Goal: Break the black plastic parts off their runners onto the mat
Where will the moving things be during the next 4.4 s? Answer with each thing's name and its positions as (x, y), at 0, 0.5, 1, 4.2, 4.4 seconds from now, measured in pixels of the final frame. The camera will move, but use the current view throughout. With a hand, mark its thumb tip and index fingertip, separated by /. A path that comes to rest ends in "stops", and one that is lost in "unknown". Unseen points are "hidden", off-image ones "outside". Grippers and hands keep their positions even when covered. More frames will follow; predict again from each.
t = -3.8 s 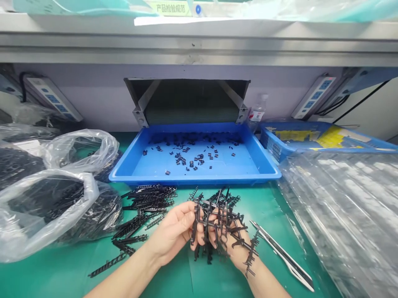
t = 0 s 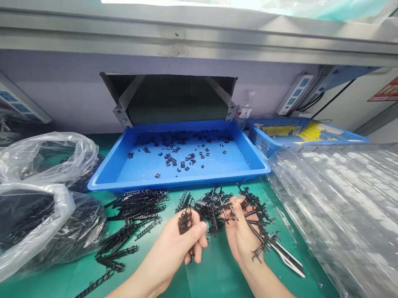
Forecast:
bunch of black plastic runners: (256, 223) (236, 238) (265, 233) hidden hidden
bunch of black plastic strips: (185, 223) (182, 223) (163, 210) (159, 211) (185, 217)
left hand: (207, 217)/(198, 231) (199, 218)/(198, 230) (182, 205)/(177, 213) (171, 206)/(179, 214) (202, 210)/(201, 220)
right hand: (236, 201)/(237, 201) (222, 214)/(214, 220) (242, 212)/(232, 214) (188, 213)/(187, 190) (209, 214)/(203, 204)

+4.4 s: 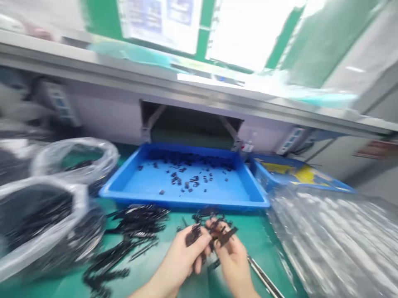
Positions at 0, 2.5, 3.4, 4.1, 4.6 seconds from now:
bunch of black plastic strips: (194, 237) (136, 224) hidden hidden hidden
bunch of black plastic runners: (221, 234) (230, 245) (244, 262) (230, 270) (222, 286)
bunch of black plastic strips: hidden hidden (183, 227) (184, 239) (188, 265)
left hand: (212, 231)/(207, 244) (131, 231)/(129, 230) (188, 228)/(181, 227) (189, 233)/(186, 234) (198, 254)/(189, 261)
right hand: (218, 237)/(211, 227) (224, 249)/(219, 246) (227, 242)/(218, 235) (211, 256)/(207, 259) (210, 268)/(203, 275)

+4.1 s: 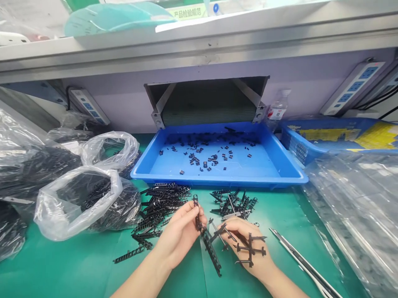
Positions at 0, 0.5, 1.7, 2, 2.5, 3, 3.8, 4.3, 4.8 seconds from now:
bunch of black plastic runners: (246, 246) (235, 260) (283, 219) (262, 218) (255, 219) (253, 219) (234, 243) (238, 236) hidden
bunch of black plastic strips: (197, 214) (200, 237) (206, 214) (200, 195) (201, 197) (195, 190) (207, 224) (209, 221) (208, 206)
left hand: (201, 209)/(200, 210) (207, 229)/(203, 233) (222, 211)/(221, 214) (218, 198)/(210, 199) (217, 200)/(210, 199) (204, 194)/(200, 196) (217, 241)/(210, 239) (220, 230)/(214, 232) (226, 216)/(217, 219)
right hand: (225, 231)/(220, 233) (222, 242)/(215, 247) (268, 198)/(252, 194) (248, 205)/(233, 201) (239, 211)/(227, 200) (241, 208)/(232, 201) (227, 237)/(227, 249) (231, 229)/(236, 234) unknown

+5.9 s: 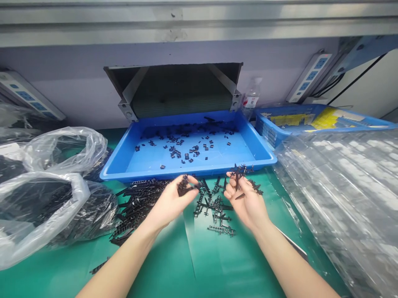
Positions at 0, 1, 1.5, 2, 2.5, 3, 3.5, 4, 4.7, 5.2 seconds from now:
bunch of black plastic runners: (245, 181) (230, 201) (230, 205) (235, 203) (230, 203) (226, 199) (231, 205) (257, 190) (234, 195) (238, 190)
bunch of black plastic strips: (185, 186) (197, 201) (194, 202) (194, 201) (186, 195) (186, 199) (189, 203) (176, 178) (184, 204) (198, 216)
left hand: (198, 190)/(195, 185) (211, 200)/(208, 199) (204, 190)/(200, 202) (202, 189)/(199, 200) (195, 183)/(194, 191) (200, 199)/(198, 201) (201, 194)/(203, 210) (187, 183)/(184, 181) (196, 195)/(195, 187) (209, 209)/(209, 197)
right hand: (238, 174)/(232, 176) (211, 205)/(207, 199) (216, 202)/(209, 198) (227, 195)/(219, 190) (219, 210)/(211, 209) (217, 202)/(206, 207) (215, 206)/(210, 210) (239, 190)/(235, 188) (216, 196)/(212, 190) (224, 190)/(222, 189)

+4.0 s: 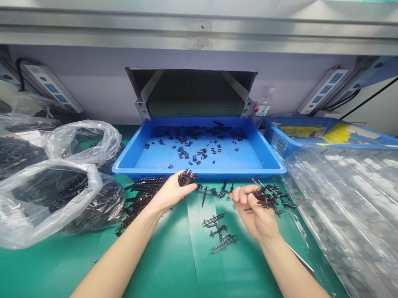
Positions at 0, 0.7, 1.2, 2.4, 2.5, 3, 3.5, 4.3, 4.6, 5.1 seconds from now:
bunch of black plastic runners: (271, 198) (244, 201) (249, 196) (243, 203) (242, 202) (237, 207) (236, 202) (251, 201) (242, 197) (234, 204)
bunch of black plastic strips: (186, 179) (195, 204) (207, 219) (204, 204) (204, 202) (196, 194) (200, 200) (168, 192) (149, 192) (152, 191)
left hand: (197, 185)/(193, 182) (207, 197)/(206, 189) (219, 212)/(220, 201) (215, 198)/(217, 204) (212, 195)/(212, 201) (203, 189)/(205, 185) (213, 196)/(213, 201) (171, 198)/(170, 193) (154, 205)/(143, 185) (161, 198)/(155, 182)
right hand: (252, 196)/(248, 194) (227, 200)/(221, 194) (236, 195)/(231, 194) (225, 202)/(221, 205) (226, 200)/(220, 201) (226, 212)/(226, 218) (228, 205)/(228, 215) (233, 200)/(230, 200) (226, 199)/(221, 213) (222, 212)/(228, 232)

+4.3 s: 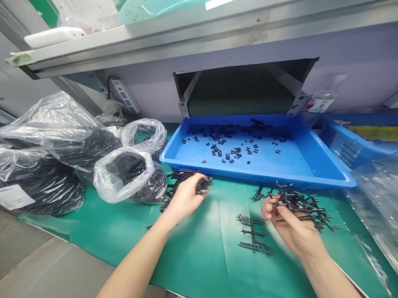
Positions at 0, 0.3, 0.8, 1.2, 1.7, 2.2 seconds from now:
bunch of black plastic runners: (301, 209) (287, 203) (276, 209) (287, 206) (271, 205) (263, 206)
bunch of black plastic strips: (202, 185) (185, 182) (189, 180) stops
black runner with ladder-shaped parts: (252, 234) (252, 234) (252, 234) (255, 231) (240, 212) (235, 209)
left hand: (208, 189)/(207, 185) (191, 193)/(183, 174) (200, 187)/(194, 173) (245, 220)/(254, 212) (227, 208)/(225, 209) (224, 201)/(223, 201)
right hand: (276, 204)/(271, 203) (267, 201)/(257, 215) (261, 213)/(267, 235) (275, 204)/(269, 219) (254, 210)/(247, 210) (249, 211)/(249, 224)

